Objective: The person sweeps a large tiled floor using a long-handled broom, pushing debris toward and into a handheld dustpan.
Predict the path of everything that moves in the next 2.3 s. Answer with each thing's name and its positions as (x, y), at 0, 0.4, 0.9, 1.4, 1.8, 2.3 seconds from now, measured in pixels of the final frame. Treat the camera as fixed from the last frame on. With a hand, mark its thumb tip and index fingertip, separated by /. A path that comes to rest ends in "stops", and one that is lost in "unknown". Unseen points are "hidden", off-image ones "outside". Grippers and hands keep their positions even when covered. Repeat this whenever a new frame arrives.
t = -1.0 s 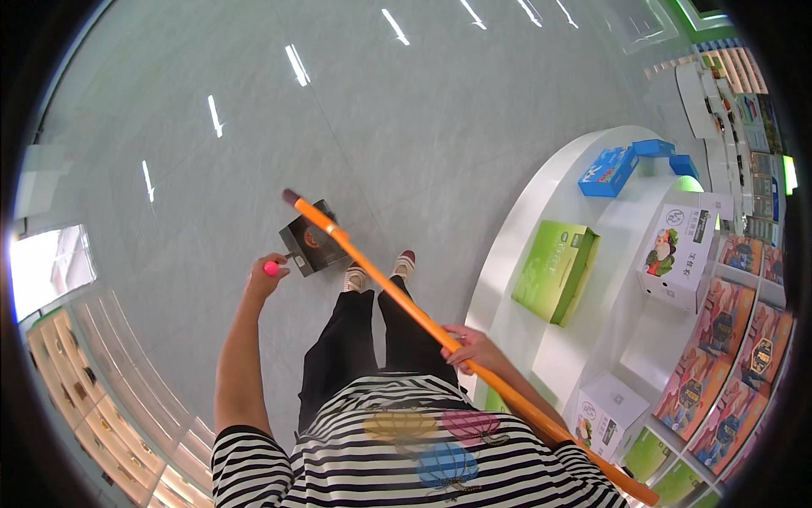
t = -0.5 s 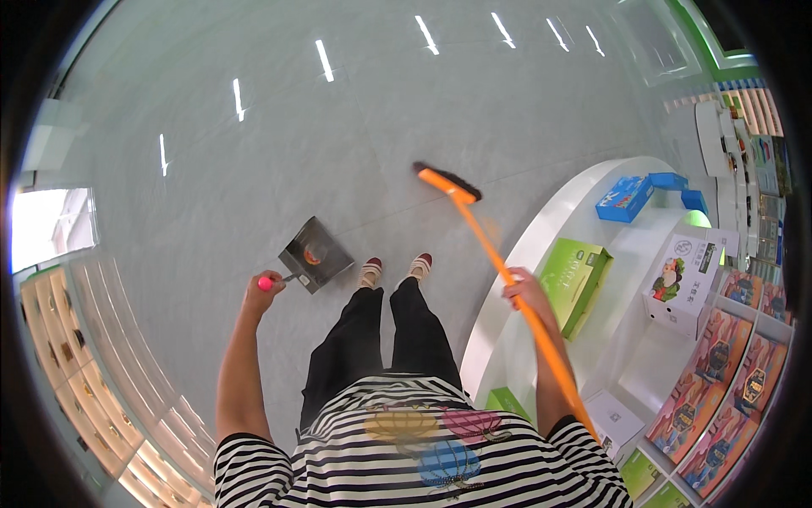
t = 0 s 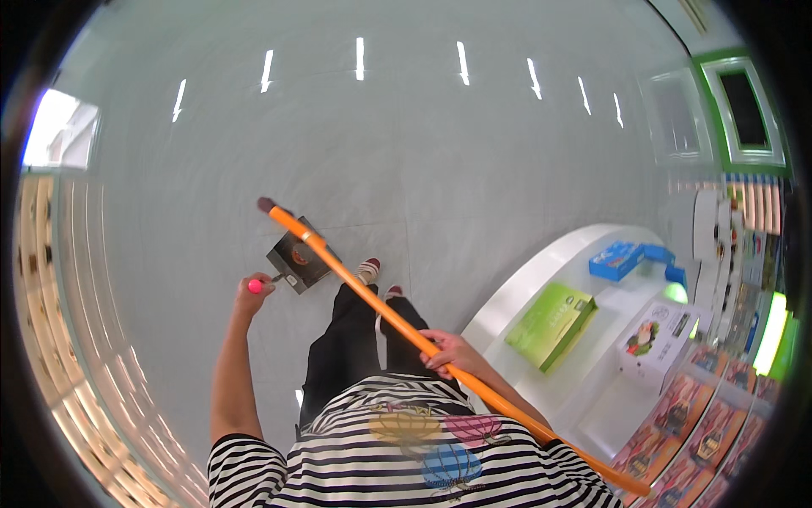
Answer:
orange long-handled broom: (400, 323) (491, 252) (384, 343) (316, 208) (305, 242) (229, 195)
metal dustpan with pink handle: (298, 258) (284, 306) (289, 336) (271, 343) (254, 319) (248, 320)
left hand: (271, 288)/(267, 282) (255, 353)/(252, 349) (279, 370)/(277, 368) (270, 382)/(269, 382) (258, 356)/(259, 356) (259, 361)/(260, 362)
right hand: (431, 365)/(418, 335) (502, 282)/(497, 255) (416, 361)/(402, 341) (329, 223)/(318, 202) (318, 250)/(309, 238) (243, 192)/(232, 189)

